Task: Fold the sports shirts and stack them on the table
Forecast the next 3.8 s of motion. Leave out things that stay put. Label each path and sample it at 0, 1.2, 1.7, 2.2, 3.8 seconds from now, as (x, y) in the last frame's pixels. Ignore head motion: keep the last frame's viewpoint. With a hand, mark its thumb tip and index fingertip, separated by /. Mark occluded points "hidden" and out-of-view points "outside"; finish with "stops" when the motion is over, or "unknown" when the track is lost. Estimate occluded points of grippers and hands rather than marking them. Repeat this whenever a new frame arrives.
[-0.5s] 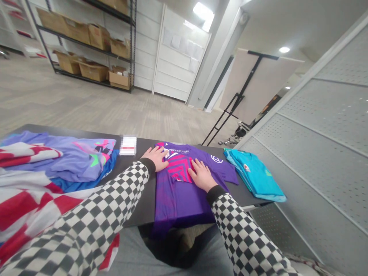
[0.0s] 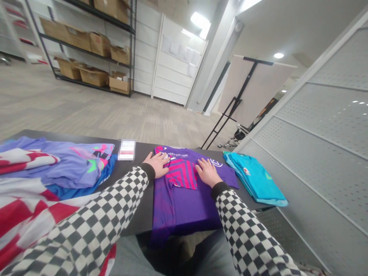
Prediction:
left hand: (168, 167)/(170, 158) (169, 167)/(171, 163) (171, 168)/(175, 165) (167, 162)/(169, 160) (166, 162)/(167, 156)
right hand: (196, 165)/(198, 160) (203, 159)/(205, 158) (211, 161)/(209, 160) (195, 181)/(189, 176) (220, 155)/(221, 157)

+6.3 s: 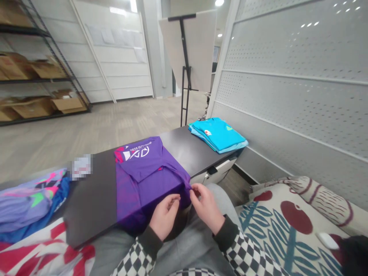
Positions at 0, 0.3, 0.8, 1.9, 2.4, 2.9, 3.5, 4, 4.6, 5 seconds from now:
purple sports shirt: (148, 178) (149, 181) (147, 182) (143, 176) (151, 177) (147, 179) (150, 178) (152, 177) (153, 181) (155, 197)
left hand: (181, 200)/(181, 197) (185, 189)/(177, 199) (179, 190)/(174, 201) (173, 196)/(173, 209) (179, 212)/(179, 212) (184, 223)/(179, 225) (143, 230)/(143, 233) (134, 225)/(133, 223) (143, 228)/(140, 238) (128, 239)/(134, 226)
right hand: (191, 191)/(188, 192) (184, 207)/(178, 207) (180, 167)/(175, 166) (154, 137)/(154, 139) (156, 143)/(157, 144) (162, 156)/(160, 152) (165, 155)/(165, 153) (194, 181)/(193, 184) (177, 202)/(177, 201) (191, 199)/(185, 196)

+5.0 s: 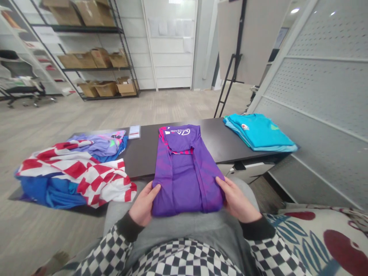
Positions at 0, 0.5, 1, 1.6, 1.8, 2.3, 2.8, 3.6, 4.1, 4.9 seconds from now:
purple sports shirt: (184, 167) (184, 176) (183, 187) (181, 196) (182, 195) (181, 164) (184, 162) (181, 149) (182, 152) (186, 157)
left hand: (162, 185)/(164, 182) (160, 205)/(167, 196) (155, 221)/(162, 219) (150, 259)/(153, 228) outside/(154, 255) (149, 183)/(156, 184) (164, 133)/(162, 129) (164, 166)/(169, 161) (155, 173)/(163, 173) (170, 129)/(171, 132)
right hand: (215, 177)/(209, 175) (222, 193)/(214, 190) (230, 208)/(226, 209) (229, 262)/(221, 225) outside/(217, 256) (227, 174)/(222, 174) (201, 133)/(202, 130) (203, 161)/(200, 157) (215, 169)/(205, 167) (206, 135)/(206, 137)

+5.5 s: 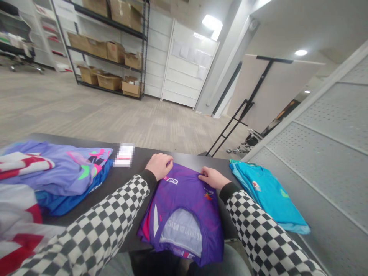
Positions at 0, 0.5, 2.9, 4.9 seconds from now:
purple sports shirt: (184, 209) (211, 196) outside hidden
red and white checkered jersey: (20, 219) (20, 219) hidden (9, 248)
left hand: (171, 161)/(172, 163) (172, 166)/(176, 163) (304, 169)/(296, 169) outside
right hand: (200, 176)/(202, 175) (233, 204)/(237, 206) outside unknown

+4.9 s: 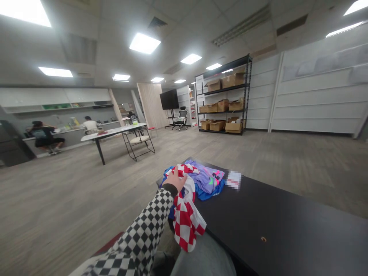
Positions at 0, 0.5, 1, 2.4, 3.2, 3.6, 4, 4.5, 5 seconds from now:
red and white checkered jersey: (185, 207) (190, 192) (268, 262) outside outside outside outside outside outside
left hand: (184, 177)/(177, 170) (191, 152)/(193, 152) (244, 226)/(251, 210) outside unknown

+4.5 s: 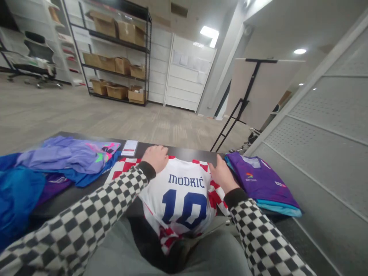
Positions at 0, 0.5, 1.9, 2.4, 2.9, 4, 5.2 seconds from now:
red and white checkered jersey: (183, 198) (186, 190) (174, 192) (175, 191) (192, 190) (183, 190) (186, 190)
left hand: (166, 156)/(166, 152) (179, 163)/(175, 154) (165, 158)/(163, 150) (177, 171)/(177, 160) (171, 161)/(169, 157) (177, 160)/(180, 158) (169, 165)/(170, 159)
right hand: (210, 164)/(215, 156) (198, 165)/(201, 158) (231, 177)/(228, 173) (228, 175)/(229, 175) (241, 162)/(244, 163) (196, 161)/(194, 156) (205, 172)/(206, 167)

